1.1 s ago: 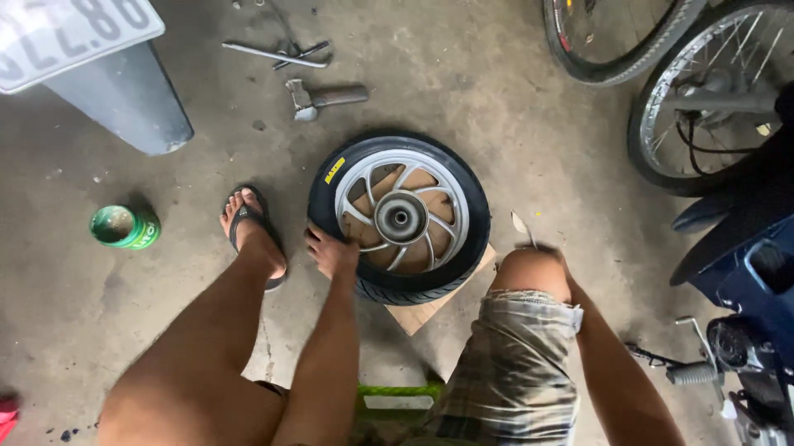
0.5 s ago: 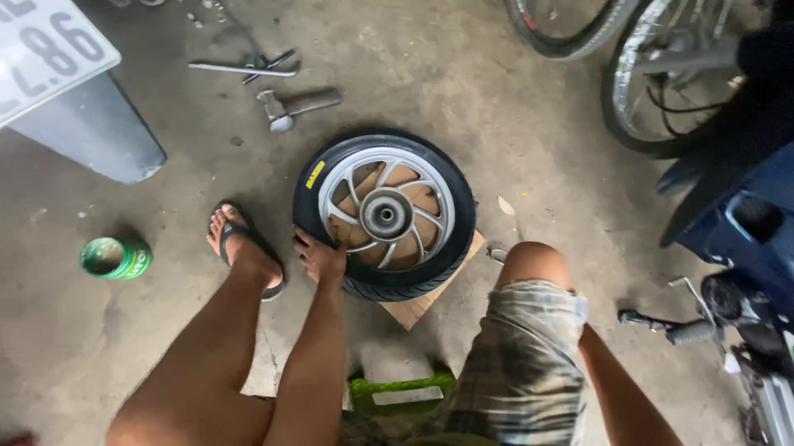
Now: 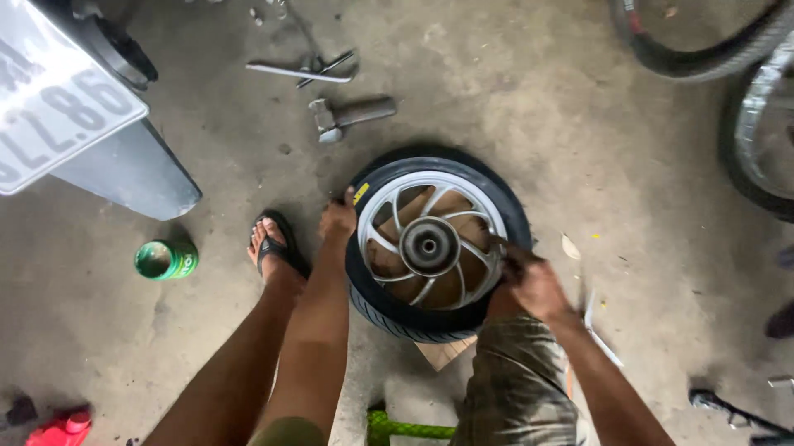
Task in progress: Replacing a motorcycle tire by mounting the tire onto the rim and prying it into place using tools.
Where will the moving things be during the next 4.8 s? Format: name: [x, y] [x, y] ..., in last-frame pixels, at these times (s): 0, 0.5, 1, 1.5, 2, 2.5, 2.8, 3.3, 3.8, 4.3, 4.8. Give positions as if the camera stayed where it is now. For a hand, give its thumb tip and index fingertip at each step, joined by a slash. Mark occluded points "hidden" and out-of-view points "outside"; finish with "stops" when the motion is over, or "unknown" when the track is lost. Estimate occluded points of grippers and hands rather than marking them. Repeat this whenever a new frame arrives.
metal tire lever: [509, 251] [380, 241] [378, 248] [403, 247] [355, 268] [353, 267] [357, 274] [389, 274] [384, 273] [398, 269] [361, 291]
motorcycle wheel with black tire and silver rim: [429, 245] [434, 232] [433, 224] [434, 225] [436, 231] [441, 227] [436, 230] stops
left hand: [350, 190]/[336, 207] [356, 182]/[344, 205] [359, 178]/[345, 200] [359, 183]/[341, 202] [362, 191]/[341, 207] [368, 195]/[344, 207] [358, 193]/[336, 206] [366, 192]/[344, 204] stops
right hand: [505, 271]/[508, 257] [377, 242]/[381, 246] [368, 248]/[375, 253] [372, 240]/[380, 244] [351, 257]/[355, 264] [335, 260]/[326, 267] [358, 267]/[355, 280] [390, 267]/[379, 261] [373, 262]/[374, 271] [388, 270]/[398, 269] [360, 289]/[356, 289]

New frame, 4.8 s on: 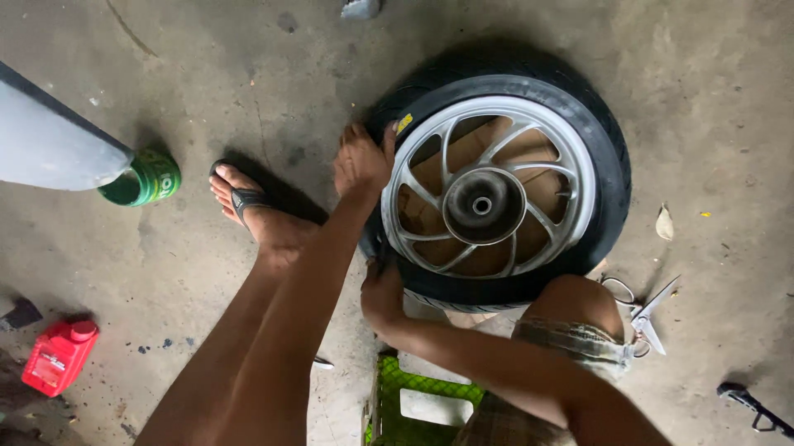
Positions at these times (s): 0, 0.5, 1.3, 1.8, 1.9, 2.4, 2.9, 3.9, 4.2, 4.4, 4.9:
metal tire lever: [378, 258] [381, 257] [608, 117] [616, 124] [618, 122] [614, 123] [612, 126] [599, 128] [625, 134] [568, 159] [420, 238]
left hand: [395, 128]/[364, 135] [392, 122]/[360, 127] [384, 99]/[367, 111] [432, 62]/[395, 90] [432, 62]/[396, 92] [481, 50]/[441, 71] [528, 56]/[488, 69] [367, 113]/[349, 140] [364, 147]/[356, 171] [369, 136]/[359, 160] [350, 177]/[350, 195]
right hand: [377, 259]/[373, 252] [371, 263]/[373, 261] [609, 124]/[620, 134] [623, 133]/[629, 143] [615, 133]/[621, 146] [613, 131]/[620, 146] [616, 136]/[621, 145] [594, 140]/[604, 147] [621, 152]/[627, 158] [576, 185]/[587, 161] [412, 236]/[422, 242]

